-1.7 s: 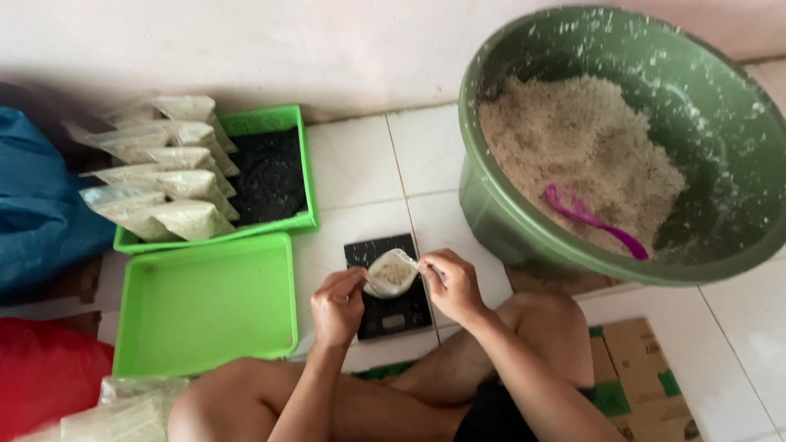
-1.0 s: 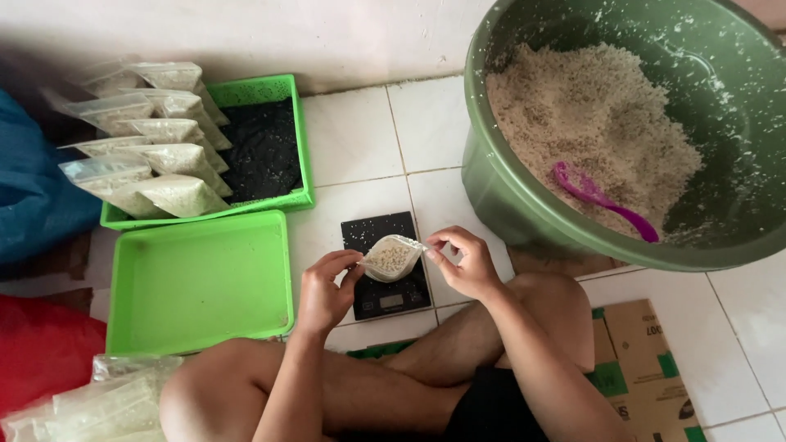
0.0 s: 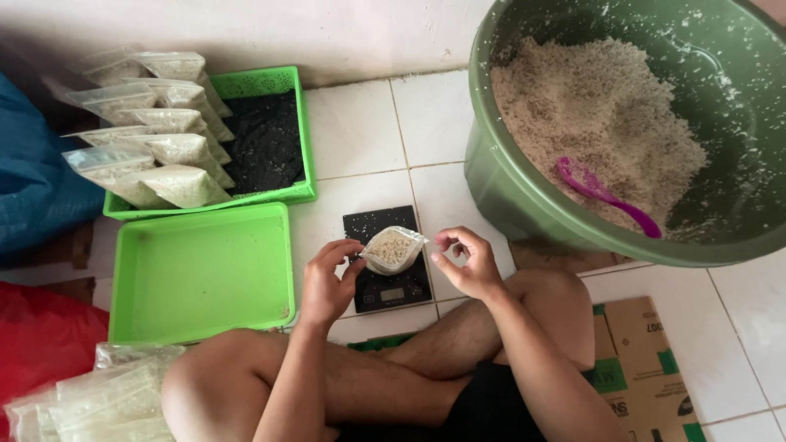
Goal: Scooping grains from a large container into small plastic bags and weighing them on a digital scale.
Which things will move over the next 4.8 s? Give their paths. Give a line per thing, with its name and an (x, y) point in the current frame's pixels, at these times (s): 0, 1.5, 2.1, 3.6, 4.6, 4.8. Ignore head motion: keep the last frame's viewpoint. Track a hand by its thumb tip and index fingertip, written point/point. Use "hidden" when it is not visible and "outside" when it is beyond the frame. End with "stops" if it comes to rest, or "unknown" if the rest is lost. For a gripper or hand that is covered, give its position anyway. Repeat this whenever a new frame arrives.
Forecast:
clear plastic zip bag of grains: (392, 252) outside outside outside outside outside
left hand: (365, 263)/(364, 251) (396, 283)/(393, 255) (393, 283)/(390, 258) (404, 304)/(422, 265) unknown
right hand: (431, 255)/(433, 239) outside outside outside outside outside

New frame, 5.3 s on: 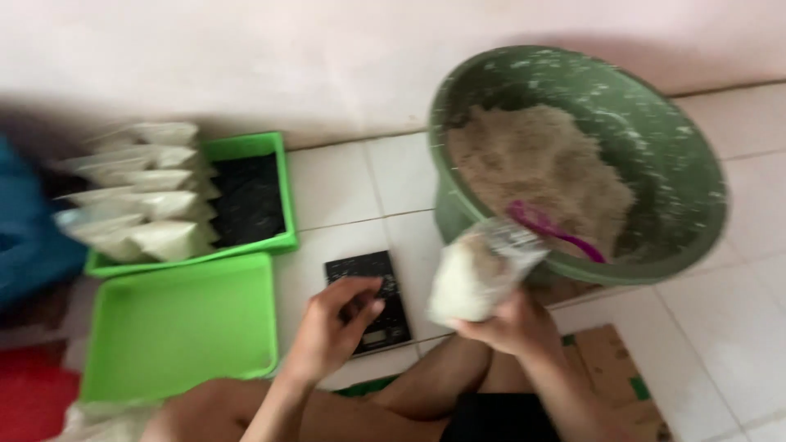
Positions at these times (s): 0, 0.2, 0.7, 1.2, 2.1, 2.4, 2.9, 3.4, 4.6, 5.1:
clear plastic zip bag of grains: (479, 275) (372, 285) (359, 297) (360, 298) (364, 291) stops
left hand: (377, 311)/(379, 288) (346, 297)/(343, 288) (335, 302)/(331, 296) (323, 301)/(325, 290) (332, 307)/(330, 293) (333, 310)/(328, 294) (339, 301)/(339, 293) (329, 293)/(330, 290) (343, 289)/(337, 273) (347, 303)/(345, 259)
right hand: (460, 322)/(471, 273) (373, 322)/(380, 277) (384, 328)/(384, 276) (393, 281)/(393, 279) (399, 294)/(396, 270) (393, 300)/(390, 276) (386, 288)/(386, 278) (394, 276)/(394, 277) (396, 277)/(398, 276) (373, 297)/(372, 268)

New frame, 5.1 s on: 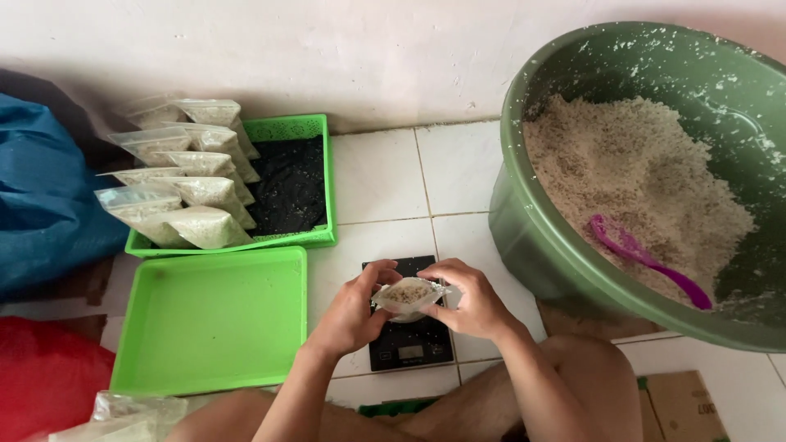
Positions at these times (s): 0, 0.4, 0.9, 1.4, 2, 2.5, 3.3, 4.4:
clear plastic zip bag of grains: (408, 298) (406, 303) (405, 301) (405, 297) (405, 297) (406, 301) (403, 289) (386, 304)
left hand: (391, 315)/(393, 264) (390, 311)/(394, 263) (368, 309)/(376, 279) (358, 331)/(353, 303) (367, 327)/(365, 300) (373, 304)/(378, 296) (378, 318)/(376, 301) (377, 287)/(374, 284)
right hand: (421, 311)/(423, 277) (426, 298)/(423, 292) (419, 327)/(424, 268) (423, 330)/(429, 266) (420, 332)/(424, 269) (436, 292)/(434, 283) (395, 331)/(405, 263) (387, 289)/(394, 288)

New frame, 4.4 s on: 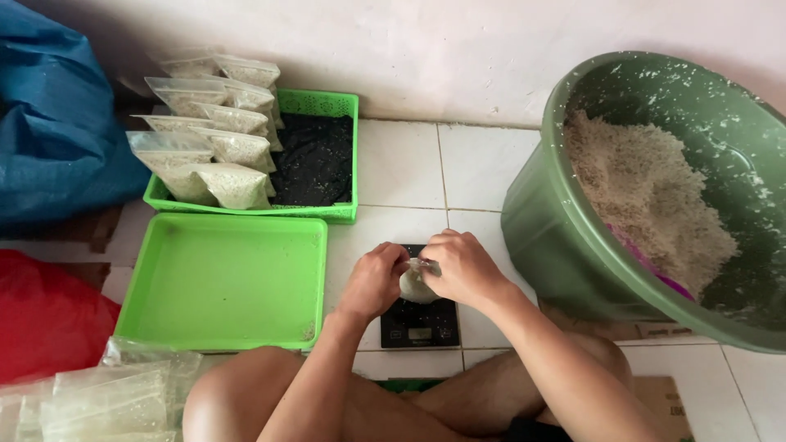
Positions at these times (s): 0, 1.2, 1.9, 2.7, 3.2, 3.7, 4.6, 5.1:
clear plastic zip bag of grains: (416, 282) (421, 281) (423, 280) (427, 280) (426, 283) (426, 281) (429, 282) (434, 277)
right hand: (420, 268)/(427, 268) (428, 268)/(428, 263) (433, 274)/(438, 274) (440, 272)/(438, 273) (435, 273)/(439, 275) (436, 273)/(442, 275) (439, 272)/(445, 275) (457, 273)/(457, 272)

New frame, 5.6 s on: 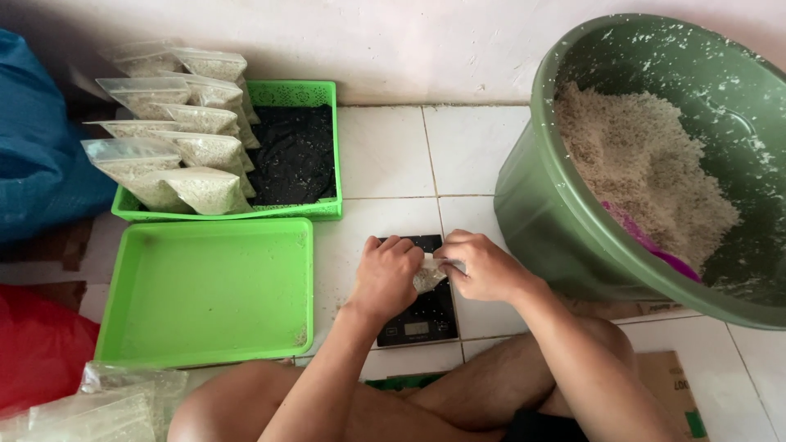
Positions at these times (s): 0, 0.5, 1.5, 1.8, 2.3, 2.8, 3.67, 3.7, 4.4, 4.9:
right hand: (444, 269)/(444, 269) (453, 269)/(447, 243) (440, 264)/(442, 261) (434, 265)/(437, 262) (431, 262)/(433, 259) (444, 262)/(458, 251) (443, 264)/(458, 245) (440, 265)/(455, 244) (433, 264)/(448, 244) (431, 263)/(453, 250)

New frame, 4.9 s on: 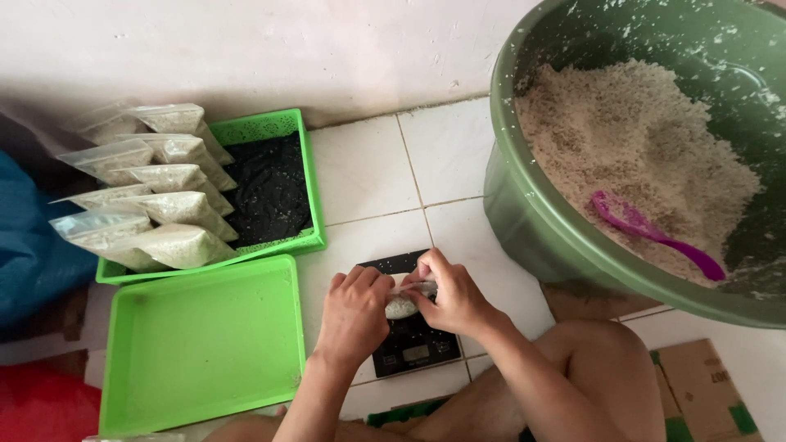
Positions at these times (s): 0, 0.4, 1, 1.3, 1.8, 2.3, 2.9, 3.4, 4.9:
clear plastic zip bag of grains: (402, 298) (401, 301) (399, 296) (398, 301) (389, 311) (396, 317) (406, 313) (408, 310) (401, 312)
left hand: (386, 293)/(388, 290) (391, 294)/(391, 299) (372, 299)/(379, 273) (375, 295)/(376, 284) (376, 303)/(367, 286) (371, 310)/(367, 283) (369, 312)/(371, 279) (375, 307)/(374, 277) (380, 311)/(356, 269)
right hand: (406, 294)/(425, 279) (409, 296)/(414, 283) (414, 291)/(416, 284) (420, 299)/(416, 285) (405, 301)/(385, 287) (422, 303)/(408, 288) (444, 307)/(426, 258) (450, 300)/(445, 274) (429, 307)/(429, 309)

